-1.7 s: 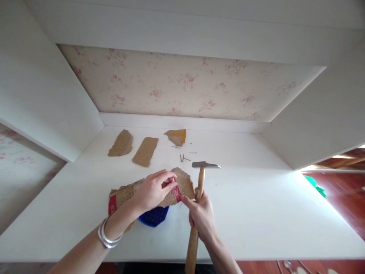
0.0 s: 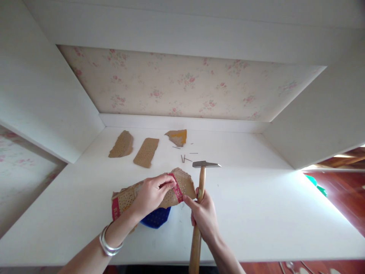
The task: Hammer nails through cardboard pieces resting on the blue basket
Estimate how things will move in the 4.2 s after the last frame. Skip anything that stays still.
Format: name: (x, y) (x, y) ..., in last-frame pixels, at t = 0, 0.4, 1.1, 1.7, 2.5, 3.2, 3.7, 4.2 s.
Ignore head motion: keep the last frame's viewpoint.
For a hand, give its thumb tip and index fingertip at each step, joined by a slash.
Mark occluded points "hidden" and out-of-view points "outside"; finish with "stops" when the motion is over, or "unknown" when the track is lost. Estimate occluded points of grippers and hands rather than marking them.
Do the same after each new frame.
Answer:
wooden-handled hammer: (200, 199) (201, 197) (200, 198) (198, 197) (195, 199) (198, 197) (199, 197) (207, 197)
large perforated cardboard with red tape: (153, 195) (153, 194) (153, 194) (151, 196) (149, 197) (154, 188) (157, 187) (166, 186)
blue plastic basket: (156, 212) (156, 212) (156, 212) (156, 212) (156, 212) (156, 212) (156, 212) (163, 209)
left hand: (175, 183)/(175, 187) (175, 183)/(175, 187) (175, 184)/(176, 186) (165, 182)/(166, 183) (161, 179)/(162, 179) (161, 193)/(161, 192) (154, 183)/(153, 182) (166, 182)/(166, 185)
right hand: (185, 193)/(196, 197) (186, 192)/(197, 196) (186, 192)/(195, 195) (184, 191)/(193, 195) (182, 191)/(191, 196) (187, 186)/(195, 193) (188, 186)/(197, 193) (195, 187)/(203, 193)

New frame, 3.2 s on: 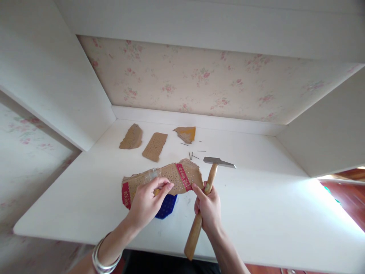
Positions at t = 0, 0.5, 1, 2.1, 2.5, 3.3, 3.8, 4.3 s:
wooden-handled hammer: (206, 194) (207, 195) (215, 195) (234, 204) (235, 203) (251, 210) (219, 207) (219, 207)
large perforated cardboard with red tape: (162, 182) (165, 181) (173, 181) (192, 180) stops
blue plastic basket: (163, 202) (163, 202) (170, 202) (190, 201) stops
left hand: (171, 186)/(170, 186) (163, 176)/(163, 175) (176, 177)/(176, 179) (195, 173)/(195, 174) (195, 174)/(196, 175) (199, 177)/(201, 179) stops
right hand: (195, 183)/(203, 190) (196, 183)/(204, 190) (203, 184)/(211, 191) (221, 191)/(230, 199) (221, 190)/(229, 198) (244, 199)/(242, 214) (211, 210)/(216, 225) (211, 208)/(216, 223)

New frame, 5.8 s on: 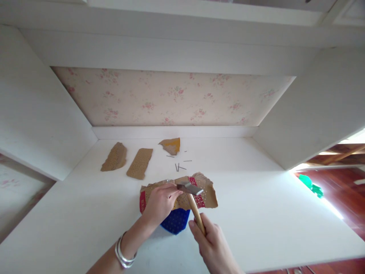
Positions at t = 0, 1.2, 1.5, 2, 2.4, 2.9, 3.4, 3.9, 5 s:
wooden-handled hammer: (197, 215) (200, 216) (200, 214) (200, 213) (198, 214) (197, 215) (229, 226) (232, 226) (208, 210)
large perforated cardboard with red tape: (178, 194) (178, 196) (178, 195) (178, 194) (177, 195) (177, 195) (168, 187) (168, 186) (160, 200)
left hand: (181, 192)/(184, 196) (181, 191)/(184, 193) (182, 192)/(184, 193) (183, 195)/(181, 183) (182, 195)/(180, 180) (182, 196)/(181, 178) (174, 169)/(177, 167) (166, 166)/(168, 163) (162, 169)/(163, 170)
right hand: (191, 222)/(200, 237) (194, 220)/(202, 236) (194, 219)/(202, 233) (193, 219)/(201, 233) (192, 220)/(201, 233) (192, 222)/(202, 237) (220, 229)/(221, 243) (224, 226)/(226, 245) (198, 203)/(205, 210)

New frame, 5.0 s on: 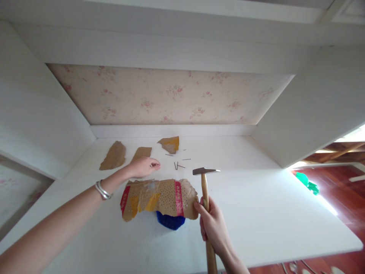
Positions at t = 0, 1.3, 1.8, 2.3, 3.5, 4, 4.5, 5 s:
wooden-handled hammer: (206, 207) (203, 206) (204, 207) (207, 207) (226, 200) (236, 204) (245, 225) (230, 224)
large perforated cardboard with red tape: (159, 198) (158, 198) (157, 204) (155, 207) (181, 200) stops
small metal nail: (169, 155) (155, 155) (133, 187) (122, 179) (159, 177) (175, 182) hidden hidden
left hand: (161, 167)/(161, 169) (153, 160)/(154, 161) (133, 179)/(133, 182) (121, 180)/(123, 181) (155, 181)/(158, 181) (175, 191)/(180, 188) (187, 191)/(188, 193) (192, 193)/(194, 194)
right hand: (196, 201)/(203, 208) (191, 205)/(198, 205) (192, 200)/(199, 202) (193, 198)/(202, 201) (212, 192)/(220, 197) (222, 191)/(227, 197) (229, 214)/(234, 221) (217, 214)/(219, 221)

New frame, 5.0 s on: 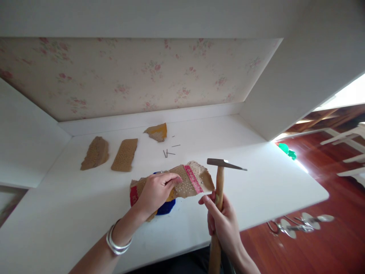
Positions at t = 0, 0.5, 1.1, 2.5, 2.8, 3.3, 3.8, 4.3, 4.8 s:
wooden-handled hammer: (218, 202) (217, 202) (201, 212) (201, 209) (202, 211) (200, 209) (199, 208) (201, 208) (197, 205)
left hand: (180, 179)/(182, 180) (181, 183)/(184, 184) (181, 185)/(181, 191) (182, 186)/(182, 191) (182, 187)/(182, 191) (183, 190)/(179, 191) (186, 195)/(180, 194) (186, 196)/(182, 187) (184, 196)/(180, 166)
right hand: (205, 196)/(209, 201) (204, 197)/(209, 204) (195, 220)/(202, 234) (194, 217)/(201, 231) (195, 220)/(204, 233) (195, 218)/(205, 232) (193, 218)/(203, 231) (194, 217)/(204, 230) (191, 216)/(203, 229)

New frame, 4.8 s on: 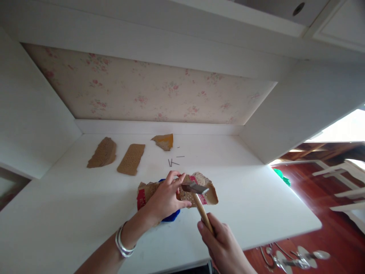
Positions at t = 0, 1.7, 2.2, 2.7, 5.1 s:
wooden-handled hammer: (203, 214) hidden hidden (221, 233) (177, 240)
large perforated cardboard with red tape: (177, 193) (169, 195) (169, 195) (169, 195) (177, 194)
small metal nail: (169, 163) (169, 163) (171, 162) (168, 154) (138, 194)
left hand: (190, 205)/(189, 175) (175, 169)/(177, 168) (169, 165)/(171, 166) (165, 155)/(169, 156) (134, 199)/(138, 197)

